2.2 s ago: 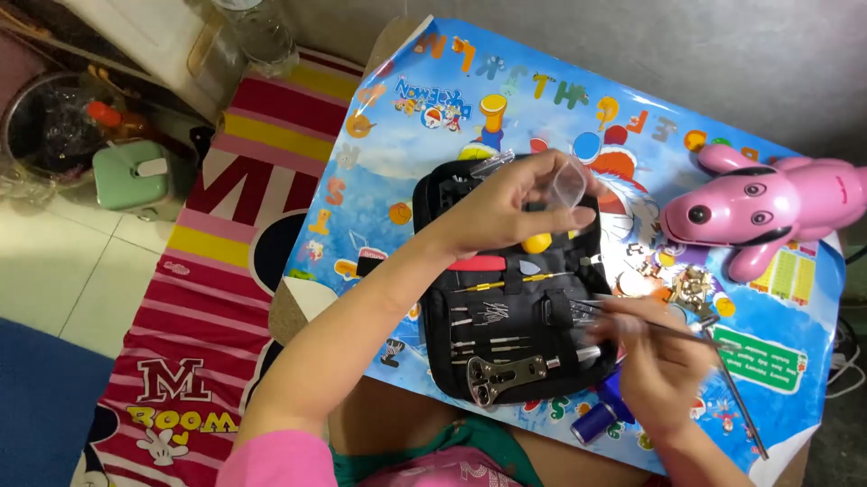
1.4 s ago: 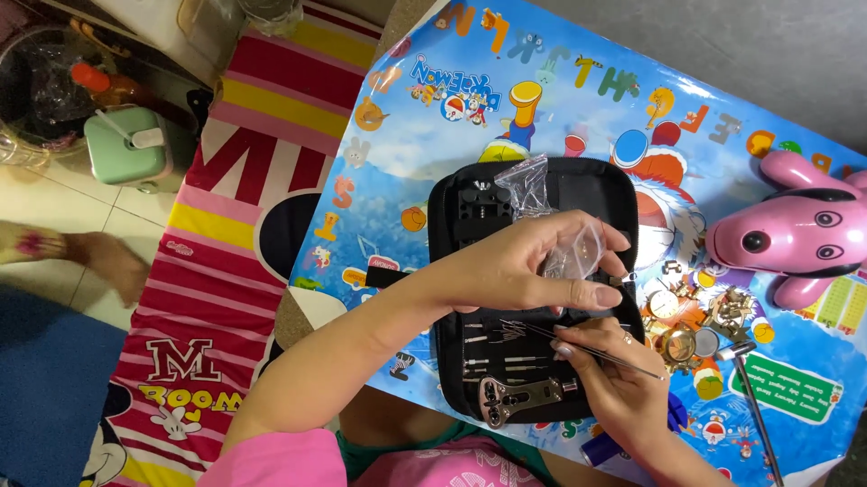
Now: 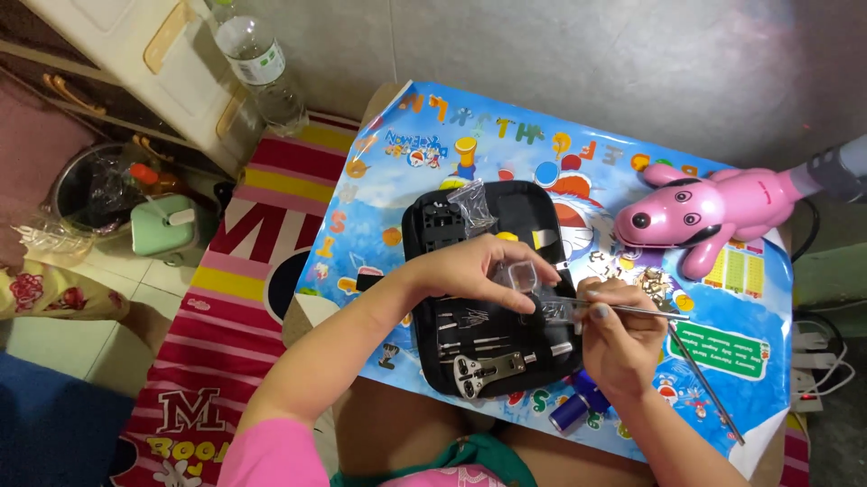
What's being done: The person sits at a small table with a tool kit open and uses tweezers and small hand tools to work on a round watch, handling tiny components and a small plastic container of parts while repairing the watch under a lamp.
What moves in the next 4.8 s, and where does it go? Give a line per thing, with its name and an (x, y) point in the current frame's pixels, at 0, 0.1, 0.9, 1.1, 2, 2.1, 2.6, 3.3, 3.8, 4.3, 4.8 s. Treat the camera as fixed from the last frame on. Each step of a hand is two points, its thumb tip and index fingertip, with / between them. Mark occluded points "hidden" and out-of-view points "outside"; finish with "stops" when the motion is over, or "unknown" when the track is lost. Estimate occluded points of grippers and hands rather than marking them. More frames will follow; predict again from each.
small clear plastic container: (519, 277) (521, 277) (493, 222) (499, 236) (502, 253) (498, 254) (514, 293) (494, 224) (499, 226) (503, 254) (505, 296)
metal tweezers: (616, 308) (613, 297) (535, 310) (532, 315) (544, 318) (561, 319) (599, 321) (531, 324) (531, 322) (556, 332) (579, 328)
left hand: (528, 316)/(551, 279) (528, 322)/(552, 285) (507, 243)/(530, 225) (510, 259)/(536, 240) (512, 282)/(535, 257) (509, 285)/(533, 259) (512, 324)/(541, 300) (509, 234)/(531, 228) (511, 242)/(533, 228) (512, 280)/(536, 262) (497, 327)/(527, 308)
right hand: (595, 303)/(591, 300) (588, 294)/(589, 287) (515, 319)/(508, 306) (515, 320)/(509, 312) (523, 325)/(519, 315) (538, 324)/(537, 313) (565, 311)/(571, 304) (509, 323)/(504, 310) (510, 320)/(505, 313) (533, 335)/(531, 331) (550, 327)/(549, 316)

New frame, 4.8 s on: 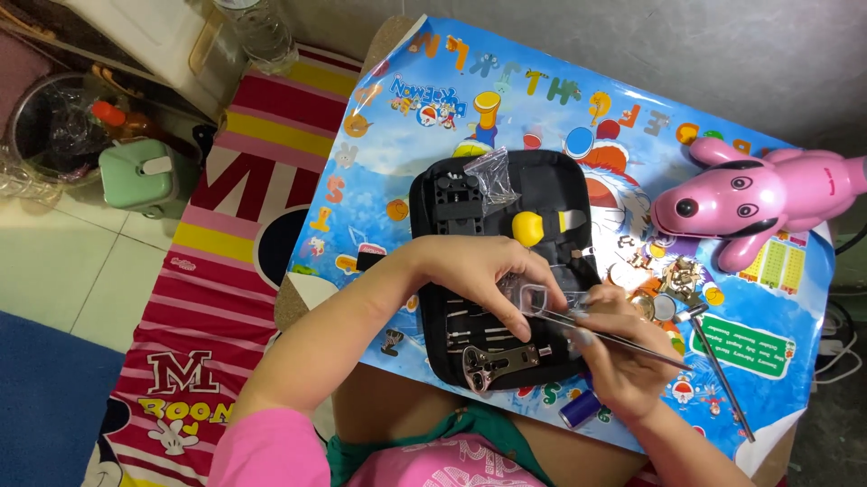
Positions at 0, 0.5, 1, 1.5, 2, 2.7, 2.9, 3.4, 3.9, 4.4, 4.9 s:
small clear plastic container: (528, 298) (526, 241) (530, 245) (532, 246) (533, 249) (534, 259) (535, 278) (522, 215) (530, 233) (537, 296) (521, 213)
metal tweezers: (612, 340) (559, 336) (552, 323) (551, 334) (544, 349) (626, 337) (628, 324) (551, 354) (551, 346) (638, 342) (585, 335)
left hand: (518, 337)/(552, 311) (538, 277)/(569, 250) (539, 286)/(572, 254) (539, 287)/(572, 255) (540, 288)/(573, 258) (544, 299)/(574, 269) (535, 317)/(568, 290) (542, 246)/(562, 218) (550, 269)/(572, 239) (531, 332)/(571, 309) (542, 239)/(566, 216)
right hand: (577, 334)/(578, 324) (532, 329)/(529, 318) (531, 326)/(524, 312) (525, 333)/(518, 323) (520, 347)/(503, 331) (606, 334)/(610, 331) (589, 315)/(595, 303) (518, 347)/(514, 341) (524, 343)/(514, 334) (616, 337)/(626, 335) (559, 338)/(562, 327)

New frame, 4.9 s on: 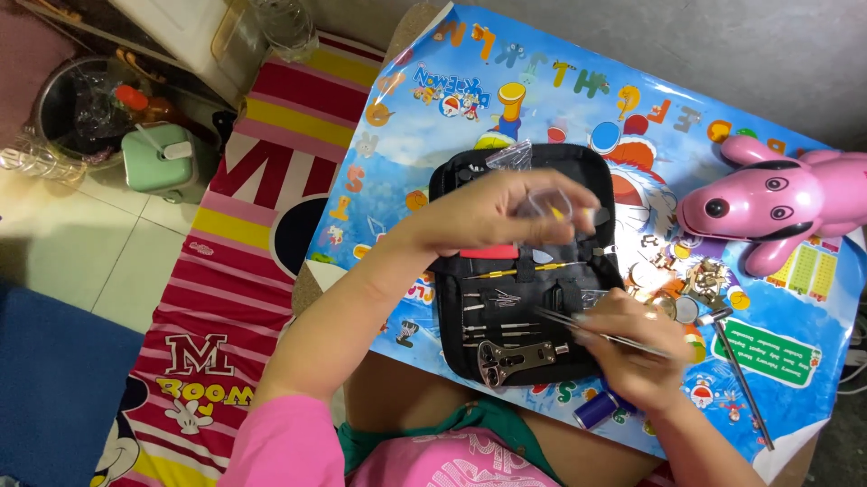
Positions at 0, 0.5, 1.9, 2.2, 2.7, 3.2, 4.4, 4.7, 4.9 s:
small clear plastic container: (546, 207) (555, 216) (549, 199) (552, 208) (551, 211) (553, 214) (556, 242) (556, 263) (554, 224)
metal tweezers: (606, 335) (563, 317) (573, 321) (567, 319) (570, 321) (574, 318) (661, 344) (647, 319) (642, 325)
left hand: (567, 235)/(593, 212) (575, 257)/(596, 204) (577, 224)/(583, 203) (577, 240)/(586, 212) (579, 240)/(584, 215) (581, 243)/(584, 218) (559, 278)/(582, 248) (556, 298)/(581, 268) (577, 259)/(590, 234)
right hand: (578, 336)/(581, 326) (542, 311)/(535, 302) (550, 326)/(545, 312) (546, 323)/(538, 307) (549, 322)/(538, 309) (553, 323)/(546, 310) (635, 322)/(638, 324) (619, 303)/(626, 291) (620, 314)/(613, 307)

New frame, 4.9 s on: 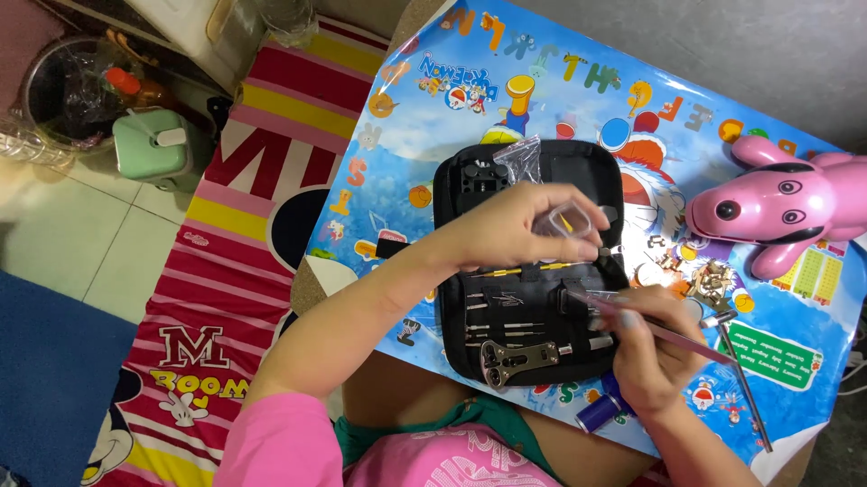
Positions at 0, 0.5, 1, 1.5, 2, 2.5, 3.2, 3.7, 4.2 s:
small clear plastic container: (564, 222) (561, 212) (563, 267) (566, 221) (567, 229) (566, 262) (567, 237) stops
metal tweezers: (650, 327) (574, 321) (673, 330) (628, 324) (581, 321) (662, 312) (577, 315) stops
left hand: (587, 259)/(601, 233) (585, 246)/(598, 221) (563, 309)/(592, 281) (593, 256)/(606, 227) (591, 265)/(604, 235) (570, 301)/(594, 273) (590, 278)/(606, 239) stops
right hand: (627, 316)/(621, 309) (552, 323)/(547, 311) (647, 326)/(654, 314) (603, 319)/(597, 317) (555, 321)/(552, 310) (656, 316)/(655, 311) (548, 319)/(543, 308) stops

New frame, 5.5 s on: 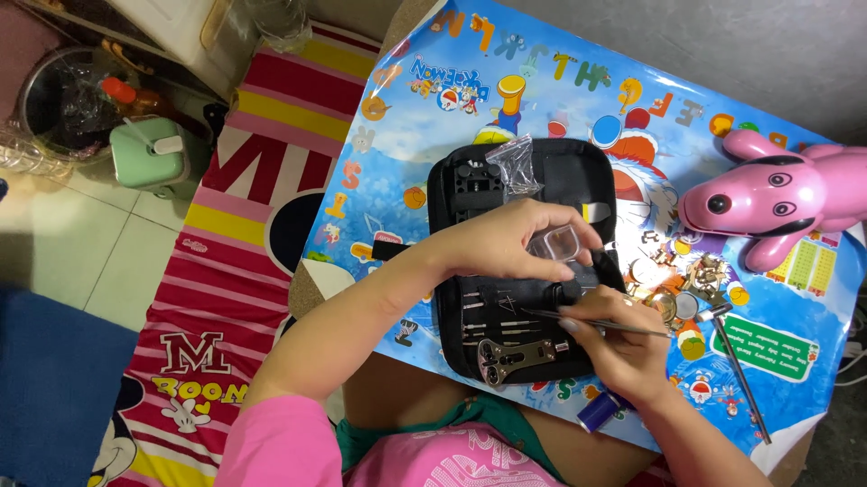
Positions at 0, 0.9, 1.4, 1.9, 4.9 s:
small clear plastic container: (557, 245) (556, 223) (557, 226) (557, 228) (568, 299)
metal tweezers: (596, 323) (573, 335) (569, 335) (580, 334) hidden
left hand: (568, 282)/(594, 248) (580, 258)/(597, 231) (578, 262)/(595, 236) (577, 266)/(594, 237) (577, 341)/(625, 293)
right hand: (568, 318)/(563, 315) (544, 332)/(539, 323) (543, 330)/(537, 323) (553, 331)/(547, 321) unknown

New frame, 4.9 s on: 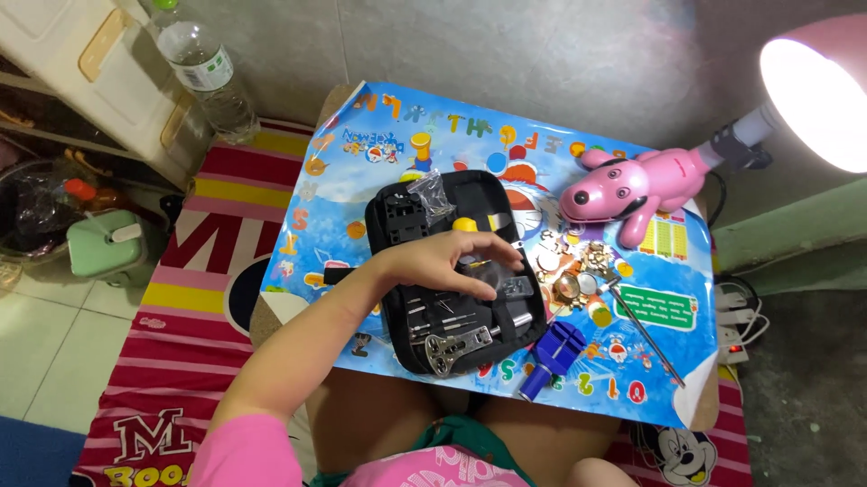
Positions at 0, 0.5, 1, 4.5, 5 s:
small clear plastic container: (480, 271) (497, 280) stops
metal tweezers: hidden (774, 402) (642, 284) (634, 280) (630, 274)
left hand: (491, 298)/(517, 259) outside unknown

